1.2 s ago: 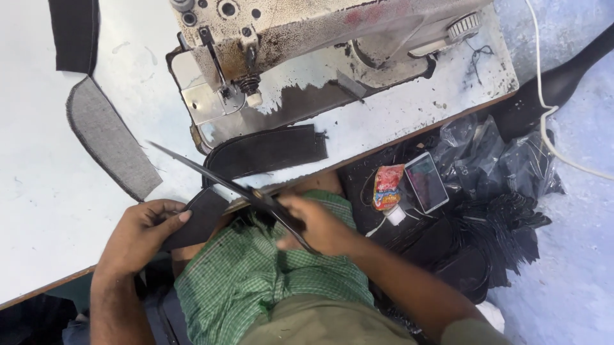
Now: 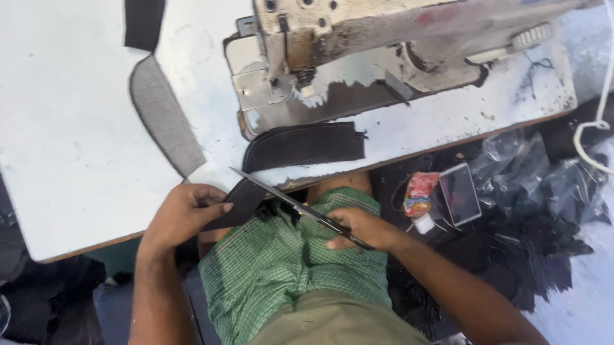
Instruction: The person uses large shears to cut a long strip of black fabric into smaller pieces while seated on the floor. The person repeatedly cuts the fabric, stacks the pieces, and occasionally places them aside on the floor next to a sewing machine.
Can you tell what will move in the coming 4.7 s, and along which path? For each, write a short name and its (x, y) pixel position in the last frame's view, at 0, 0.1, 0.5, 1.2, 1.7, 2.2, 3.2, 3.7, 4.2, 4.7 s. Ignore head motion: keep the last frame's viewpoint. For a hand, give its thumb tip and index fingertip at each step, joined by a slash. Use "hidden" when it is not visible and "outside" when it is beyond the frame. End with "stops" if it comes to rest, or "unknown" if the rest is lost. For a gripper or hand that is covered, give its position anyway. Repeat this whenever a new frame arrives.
large black shears: (305, 209) (302, 209) (257, 201) (356, 115) (259, 164) (241, 134) (315, 226) (288, 204) (239, 189) (331, 107)
curved black fabric piece: (235, 205) (234, 206) (249, 233) (298, 150) (294, 145) (311, 144) (298, 143) (298, 143) (298, 143) hidden
black fabric piece with grey underside: (165, 117) (165, 117) (165, 117) (196, 176) (200, 169) (205, 168) (214, 198) (218, 196) (225, 213) (296, 141)
strip of linked black fabric pieces: (144, 23) (144, 23) (144, 23) (176, 76) (180, 69) (177, 71) (163, 98) (161, 97) (196, 101) (197, 126)
left hand: (226, 209)/(226, 207) (224, 210)/(223, 207) (242, 243)/(244, 227) (248, 184)/(239, 195) (252, 170)/(241, 175) (250, 165)/(237, 175) (222, 190)/(224, 196) (220, 193)/(218, 198) (234, 243)/(233, 222) (246, 175)/(233, 184)
right hand: (328, 247)/(320, 228) (327, 248)/(320, 227) (282, 252)/(281, 209) (344, 144)/(366, 128) (315, 169)/(306, 151) (299, 162)/(284, 128) (339, 271)/(332, 243) (308, 243)/(303, 227) (263, 244)/(262, 207) (342, 138)/(359, 120)

